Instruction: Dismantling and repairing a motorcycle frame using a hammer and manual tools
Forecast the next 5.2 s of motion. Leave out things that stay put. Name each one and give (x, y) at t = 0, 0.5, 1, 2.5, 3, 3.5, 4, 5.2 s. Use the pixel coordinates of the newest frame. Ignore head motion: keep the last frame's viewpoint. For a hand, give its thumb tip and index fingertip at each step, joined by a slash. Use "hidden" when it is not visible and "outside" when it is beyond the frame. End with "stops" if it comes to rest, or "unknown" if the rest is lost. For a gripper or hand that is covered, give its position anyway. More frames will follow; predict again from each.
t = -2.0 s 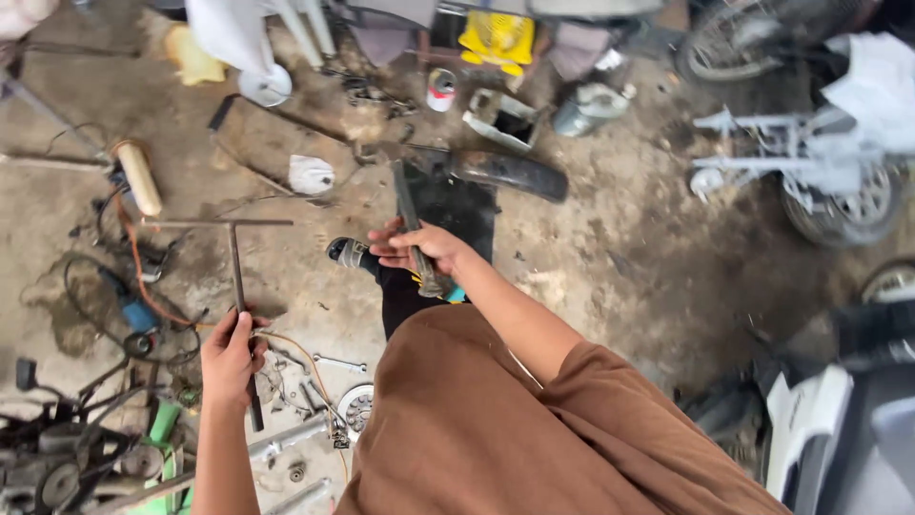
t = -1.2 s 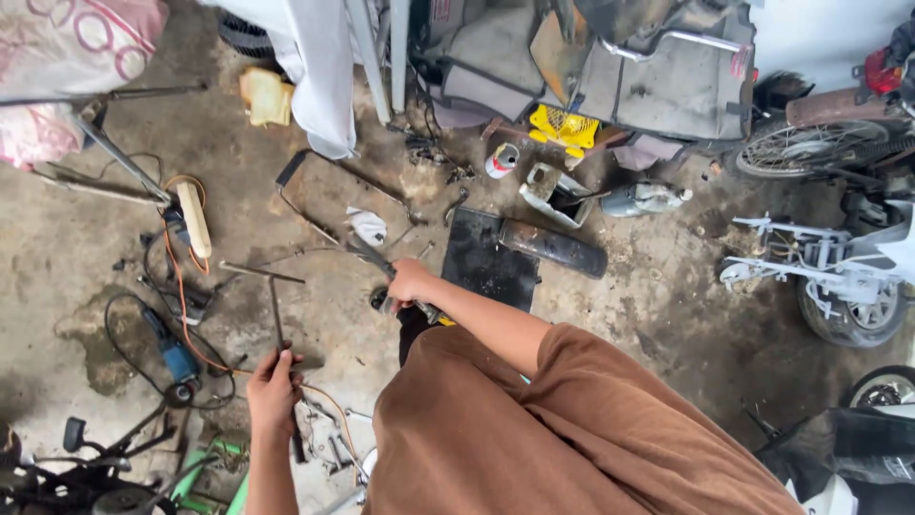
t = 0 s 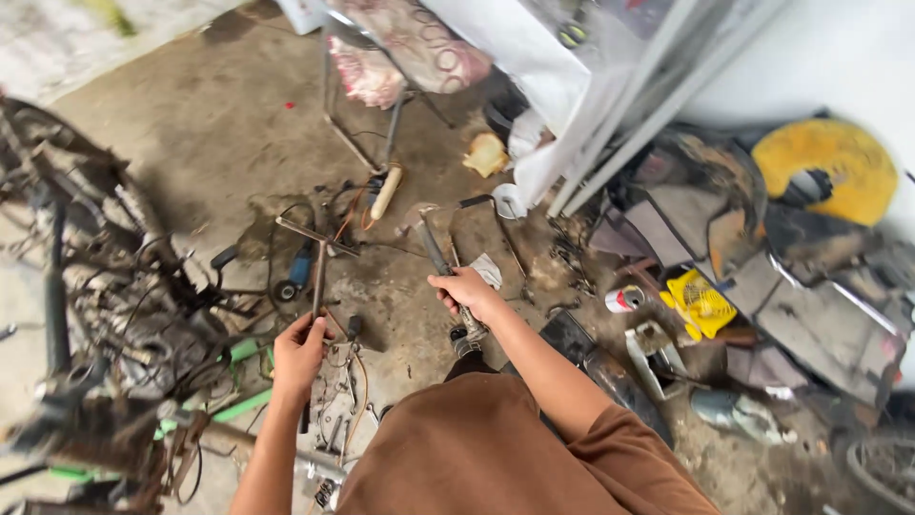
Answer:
claw hammer with dark handle: (442, 267) (359, 306) (305, 298) (1, 268) (151, 372) (247, 355) (232, 368) (267, 392)
T-handle socket wrench: (316, 308) (254, 429) (197, 506) outside outside outside outside (12, 388)
grey steering triple clamp: hidden (23, 427) (23, 427) (23, 427) (23, 427) (23, 427) (23, 427) (46, 418)
left hand: (321, 321)/(325, 314) (261, 456)/(262, 444) outside/(225, 505) outside outside outside outside (86, 408)/(21, 417)
right hand: (430, 279)/(437, 288) (360, 318)/(370, 332) (319, 307)/(321, 314) (49, 301)/(88, 322) (173, 378)/(209, 376) (246, 361)/(274, 360) (228, 379)/(264, 375) (248, 398)/(260, 398)

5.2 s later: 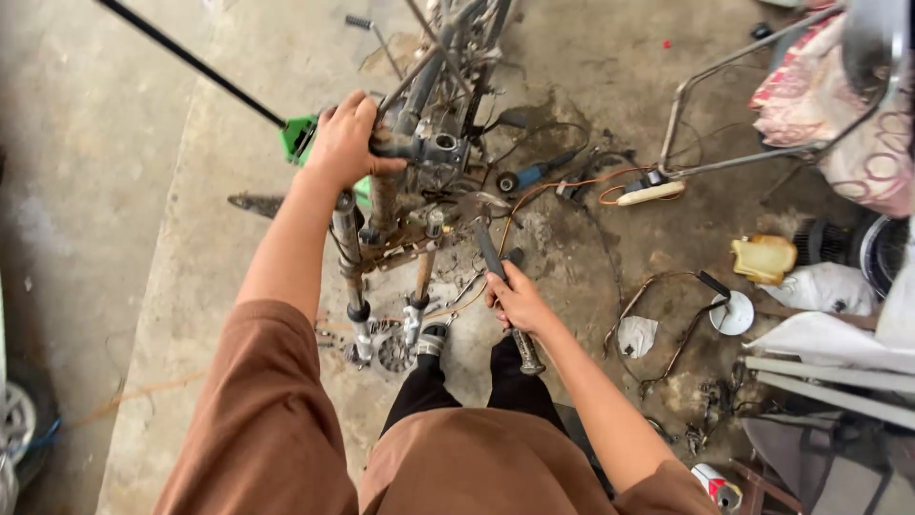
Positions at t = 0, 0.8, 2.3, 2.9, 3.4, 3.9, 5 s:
claw hammer with dark handle: (499, 279) (508, 229) (467, 259) (495, 257) (456, 261) (478, 259) (474, 221)
grey steering triple clamp: (393, 143) (390, 142) (385, 125) (403, 136) (392, 134) (393, 142) (387, 130)
left hand: (409, 159)/(374, 120) (403, 123)/(370, 99) (388, 115)/(376, 119) (388, 113)/(375, 113) (384, 112)/(372, 119) (385, 112)/(373, 115) (387, 110)/(374, 109)
right hand: (487, 269)/(488, 275) (492, 239)/(498, 267) (452, 265)/(469, 290) (477, 254)/(490, 281) (449, 259)/(466, 284) (475, 252)/(486, 281) (471, 237)/(476, 266)

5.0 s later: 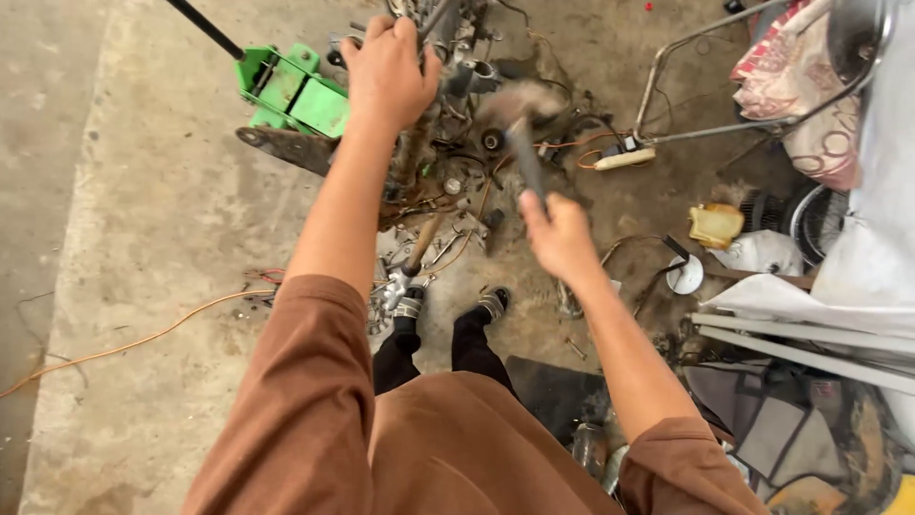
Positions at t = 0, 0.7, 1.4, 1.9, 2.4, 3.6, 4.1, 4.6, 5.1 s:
claw hammer with dark handle: (535, 183) (598, 173) (528, 202) (527, 207) (526, 204) (560, 179) (520, 218) (545, 209) (657, 244)
T-handle socket wrench: (429, 26) (439, 24) (443, 24) (451, 20) (444, 27) (437, 34) (427, 30) (425, 29) (508, 53)
grey steering triple clamp: (433, 74) (439, 71) (445, 77) (451, 69) (445, 71) (438, 84) (433, 82) (435, 82) (448, 81)
left hand: (436, 50)/(416, 49) (436, 52)/(417, 55) (433, 53)/(413, 52) (439, 53)/(423, 57) (435, 58)/(418, 56) (434, 54)/(416, 62) (419, 53)/(399, 65) (419, 48)/(400, 65) (503, 101)/(494, 111)
right hand: (530, 201)/(533, 232) (556, 186)/(549, 219) (518, 209)/(531, 243) (513, 211)/(531, 246) (516, 213)/(536, 248) (542, 198)/(544, 222) (509, 226)/(524, 245) (534, 206)/(550, 235) (651, 235)/(650, 263)

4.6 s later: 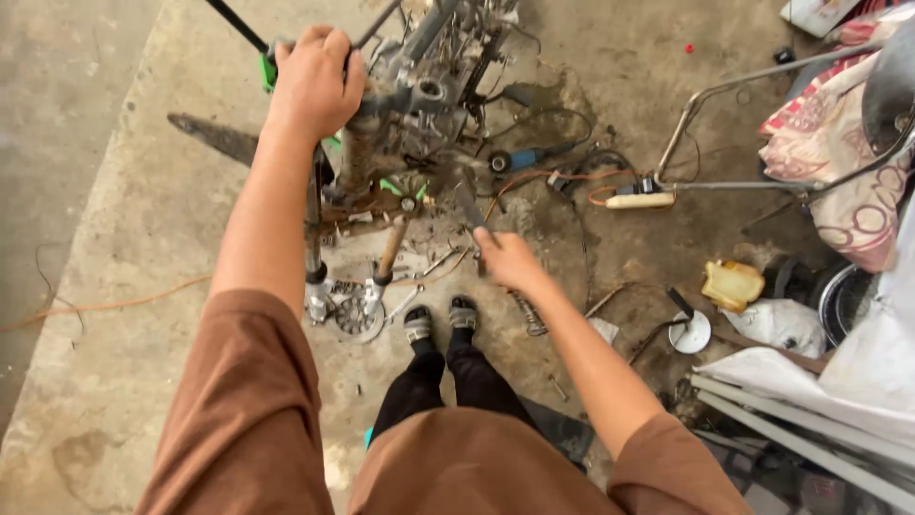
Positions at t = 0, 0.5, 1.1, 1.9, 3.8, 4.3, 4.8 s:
claw hammer with dark handle: (485, 237) (600, 293) (642, 155) outside outside (601, 89) (543, 126)
T-handle socket wrench: (366, 37) (386, 69) (394, 224) (414, 224) (418, 207) stops
left hand: (355, 56)/(340, 70) (380, 118)/(377, 127) (397, 255)/(384, 240) (414, 258)/(406, 242) (407, 249)/(412, 258) (411, 245)/(405, 231) (408, 245)/(402, 230)
right hand: (472, 231)/(487, 265) (595, 283)/(590, 312) (640, 158)/(626, 184) outside/(658, 43) outside (591, 67)/(585, 110) (530, 121)/(538, 149)

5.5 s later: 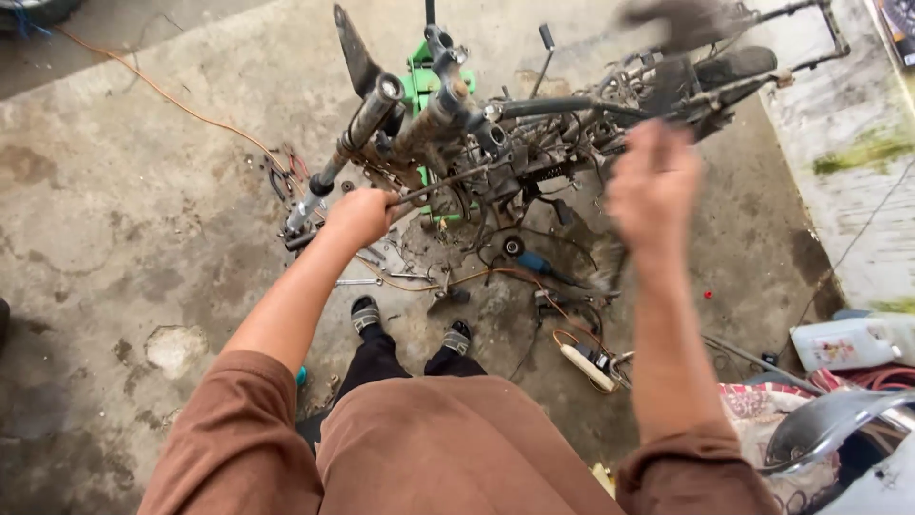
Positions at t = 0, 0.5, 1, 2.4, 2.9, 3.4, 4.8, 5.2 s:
claw hammer with dark handle: (655, 129) (541, 224) (520, 208) (585, 166) (548, 267) (561, 267) (373, 300) (323, 240)
T-handle socket wrench: (426, 189) (408, 187) (414, 183) (425, 185) (409, 194) (341, 182) (144, 227) (85, 184)
left hand: (394, 205)/(398, 199) (397, 212)/(396, 213) (396, 203)/(398, 194) (406, 200)/(407, 195) (386, 204)/(385, 203) (319, 201)/(322, 191) (162, 232)/(144, 249) (94, 193)/(81, 211)
right hand: (646, 126)/(621, 143) (540, 225)/(535, 248) (503, 202)/(504, 223) (587, 154)/(570, 181) (534, 225)/(528, 259) (560, 236)/(547, 263) (358, 277)/(367, 299) (310, 209)/(318, 231)

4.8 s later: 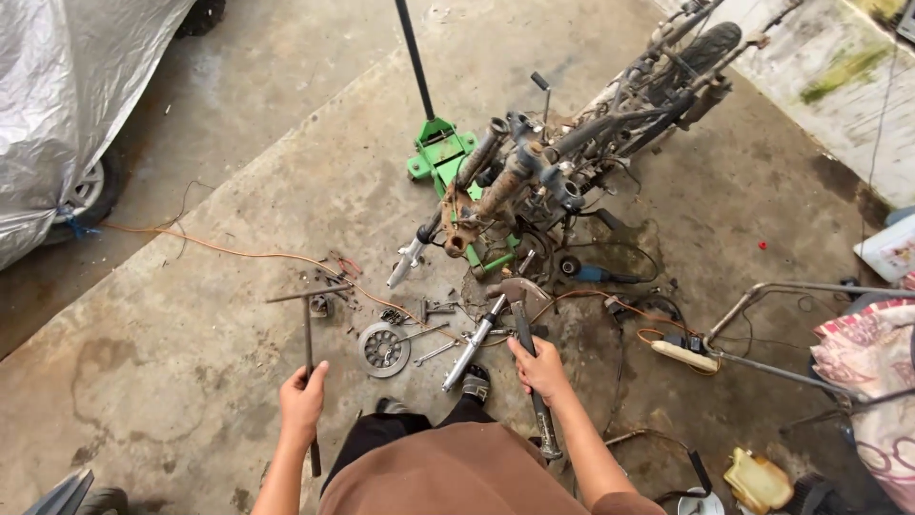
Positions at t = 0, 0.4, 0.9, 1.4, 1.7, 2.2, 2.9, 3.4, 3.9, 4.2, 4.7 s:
claw hammer with dark handle: (529, 358) (472, 319) (377, 281) (427, 187) (466, 164) (431, 138) (346, 167) (363, 235) (369, 226) (360, 204) (346, 184)
T-handle socket wrench: (309, 365) (243, 346) (139, 260) (172, 149) (301, 42) (477, 75) (359, 155) (372, 220) (379, 212) (373, 193) (360, 176)
fork leg with chrome tube and silver lower: (446, 207) (446, 207) (446, 207) (446, 207) (446, 207) (446, 207) (462, 197) (455, 193) (457, 195) (459, 189) (461, 189)
left hand: (322, 364)/(315, 385) (252, 352)/(247, 371) (134, 279)/(134, 290) (164, 168)/(165, 177) (280, 62)/(266, 59) (433, 98)/(432, 87) (531, 139)/(542, 143) (505, 130)/(518, 126) (486, 144)/(491, 139) (491, 128)/(493, 126) (498, 134)/(501, 128)
right hand: (507, 341)/(523, 358) (451, 297)/(464, 313) (375, 264)/(367, 281) (427, 170)/(414, 187) (464, 150)/(451, 172) (430, 118)/(426, 130) (373, 163)/(361, 171) (388, 223)/(379, 234) (391, 207)/(383, 220) (382, 192)/(372, 203) (372, 176)/(361, 185)

